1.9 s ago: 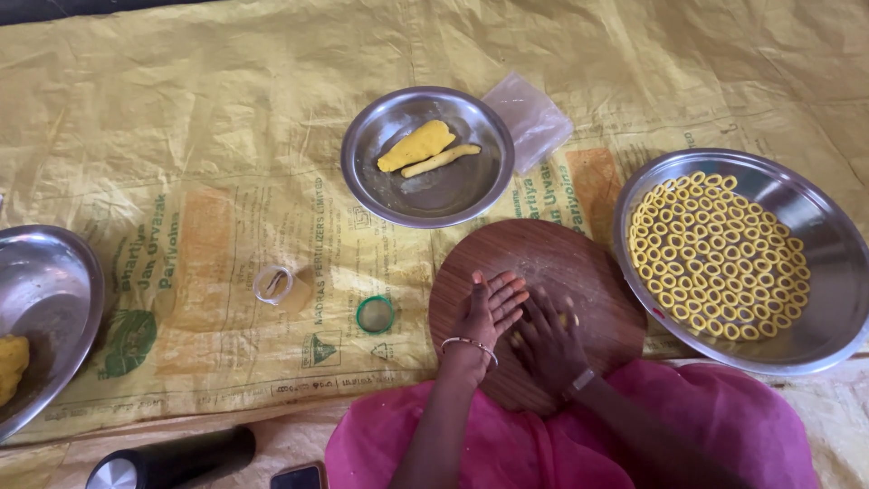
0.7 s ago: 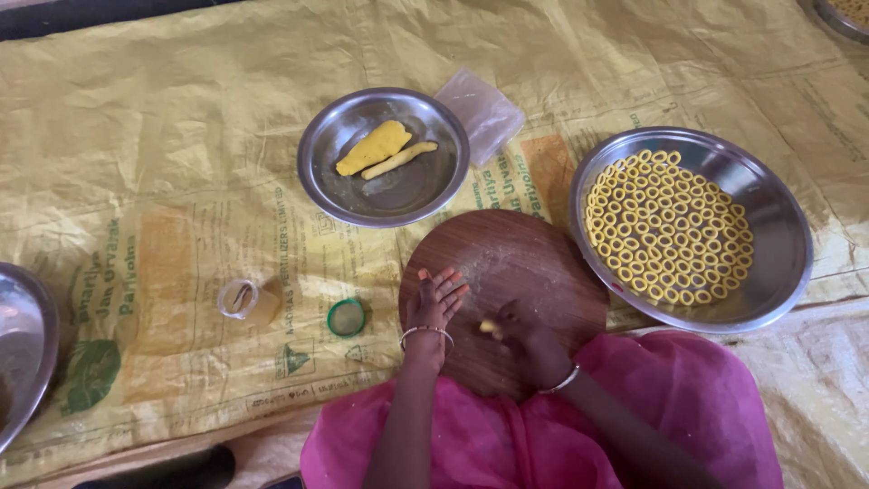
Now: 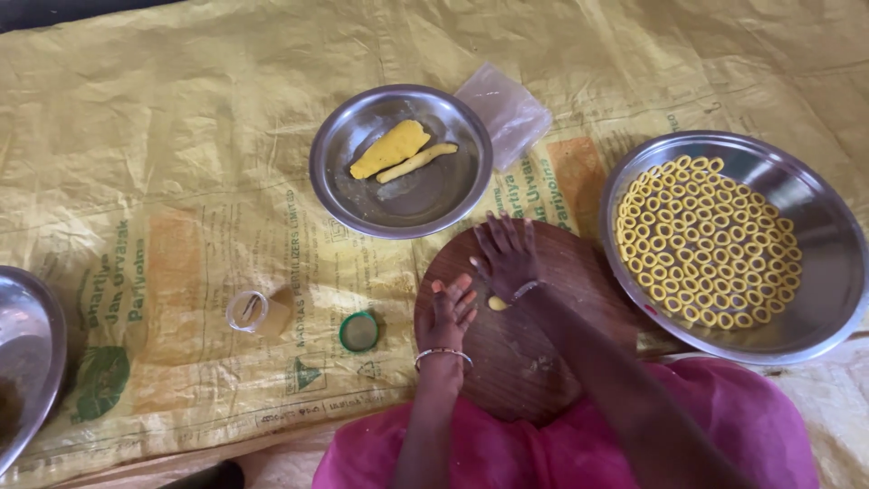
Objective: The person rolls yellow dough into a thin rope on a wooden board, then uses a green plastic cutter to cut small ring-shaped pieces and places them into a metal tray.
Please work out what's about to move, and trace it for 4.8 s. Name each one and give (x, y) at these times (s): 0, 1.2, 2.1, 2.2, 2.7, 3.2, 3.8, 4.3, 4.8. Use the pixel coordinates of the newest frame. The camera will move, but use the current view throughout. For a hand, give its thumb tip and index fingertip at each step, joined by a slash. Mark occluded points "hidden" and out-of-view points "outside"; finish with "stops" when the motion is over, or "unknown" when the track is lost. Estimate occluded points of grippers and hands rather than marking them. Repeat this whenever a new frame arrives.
small yellow dough roll: (505, 300) (530, 294) (542, 333) (547, 335) (506, 294) (541, 354) (515, 293) (526, 355) (506, 299)
right hand: (473, 260)/(475, 226) (471, 296)/(469, 259) (553, 329)/(554, 310) (559, 340)/(558, 310) (478, 261)/(477, 227) (541, 399)/(525, 361) (471, 276)/(468, 238) (522, 392)/(508, 354) (502, 279)/(509, 244)

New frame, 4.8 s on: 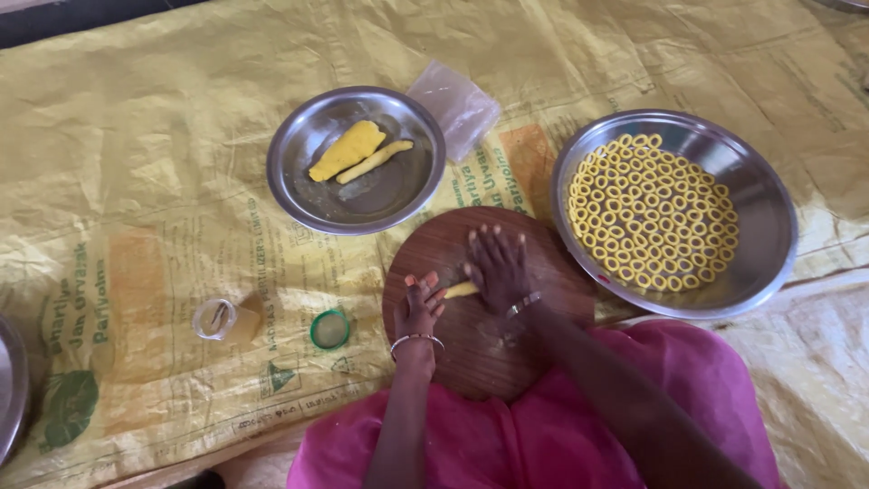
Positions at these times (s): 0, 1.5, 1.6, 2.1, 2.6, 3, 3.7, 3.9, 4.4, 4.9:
small yellow dough roll: (475, 287) (495, 306) (500, 318) (504, 320) (502, 333) (463, 295) (512, 335) (523, 328) (479, 293) (518, 319)
left hand: (408, 279)/(432, 276) (409, 277)/(433, 273) (409, 278)/(434, 274) (408, 279)/(432, 276) (411, 274)/(437, 272) (405, 274)/(431, 271) (433, 285)/(439, 282) (530, 339)/(502, 304) (514, 272)/(476, 239) (513, 350)/(476, 298)
right hand: (470, 267)/(475, 234) (467, 330)/(460, 297) (480, 357)/(469, 322) (483, 336)/(469, 311) (492, 352)/(491, 318) (440, 270)/(436, 232) (549, 330)/(542, 304) (574, 293)/(569, 275) (562, 286)/(560, 267) (540, 317)/(544, 283)

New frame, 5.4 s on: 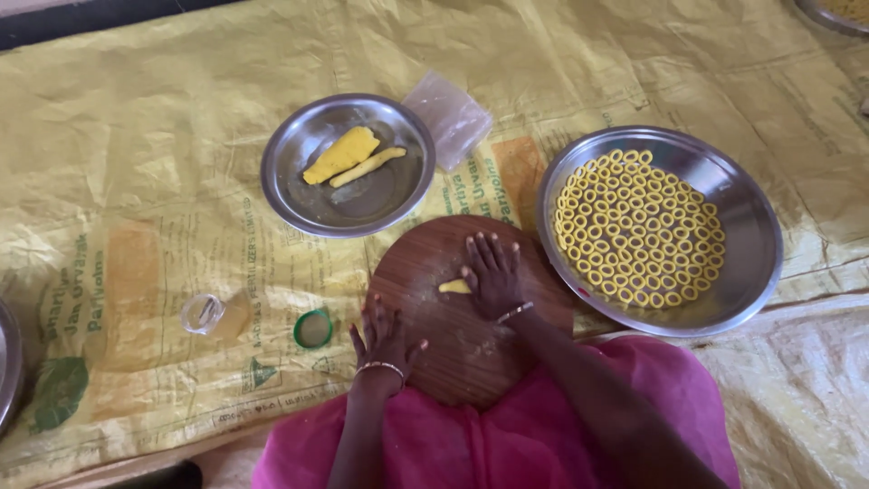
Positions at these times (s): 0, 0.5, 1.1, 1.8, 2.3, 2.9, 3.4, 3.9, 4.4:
small yellow dough roll: (467, 285) (483, 324) (471, 276) (479, 323) (487, 323) (461, 284) (481, 330) (470, 305) (475, 295)
left hand: (427, 342)/(398, 306) (422, 340)/(399, 304) (430, 340)/(410, 305) stops
right hand: (467, 273)/(474, 240) (489, 356)/(489, 313) (432, 266)/(444, 232) (454, 343)/(442, 315) (501, 321)/(502, 289) (416, 258)/(421, 225) (491, 341)/(485, 305) (469, 327)/(467, 299) (451, 331)/(457, 297)

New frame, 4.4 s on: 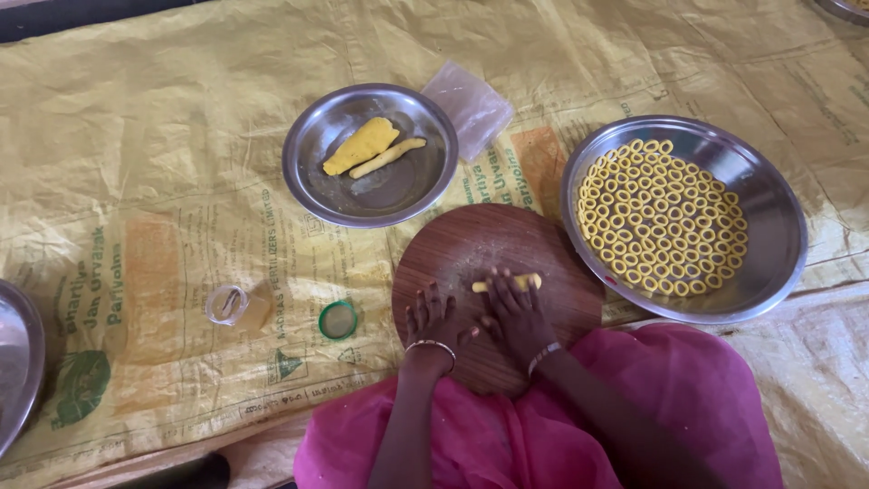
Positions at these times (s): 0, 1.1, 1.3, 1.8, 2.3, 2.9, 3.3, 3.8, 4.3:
right hand: (485, 320)/(489, 286) (473, 283)/(475, 256) (480, 314)/(481, 295) (476, 335)/(469, 294) (473, 348)/(469, 305) (471, 353)/(467, 309) (461, 322)/(458, 285) stops

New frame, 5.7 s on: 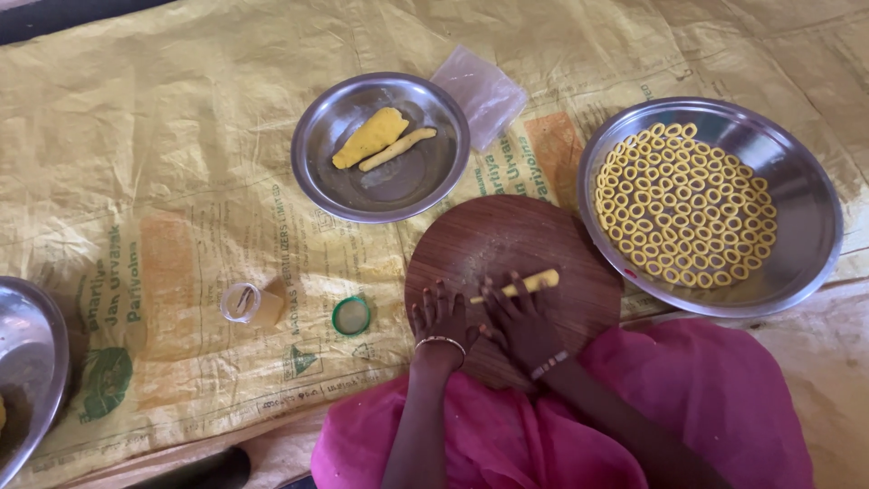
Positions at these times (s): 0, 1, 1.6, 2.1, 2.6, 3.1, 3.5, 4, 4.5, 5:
left hand: (481, 326)/(458, 291) (473, 343)/(452, 293) (460, 316)/(443, 288) (467, 311)/(443, 287) (469, 310)/(444, 287) (476, 309)/(448, 290) (473, 316)/(444, 289) (456, 333)/(446, 297) (481, 327)/(458, 281) (482, 330)/(460, 274)
right hand: (484, 333)/(486, 292) (554, 293)/(545, 261) (508, 332)/(499, 294) (490, 318)/(489, 278) (520, 309)/(518, 274) (477, 309)/(481, 269) (494, 329)/(496, 289) (490, 319)/(498, 276) (498, 336)/(503, 293) (524, 299)/(519, 261)

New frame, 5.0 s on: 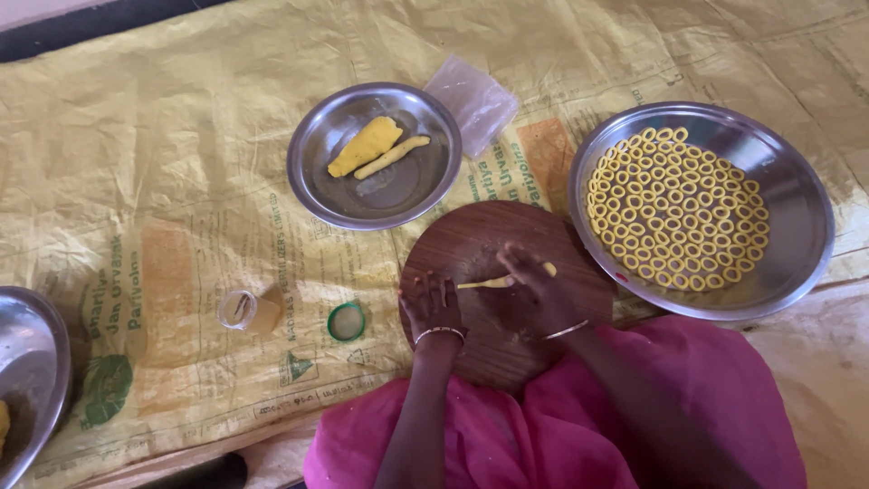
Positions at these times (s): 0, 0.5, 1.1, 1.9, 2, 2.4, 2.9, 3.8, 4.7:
small yellow dough roll: (509, 280) (507, 267) (510, 270) (517, 287) (515, 281) (518, 288) (517, 280) (519, 285) (477, 294)
right hand: (507, 299)/(501, 261) (470, 297)/(474, 260) (474, 298)/(482, 261) (482, 334)/(491, 289) (483, 318)/(490, 277) (483, 332)/(492, 289) (482, 315)/(492, 272) (510, 321)/(504, 280) (477, 316)/(489, 274)

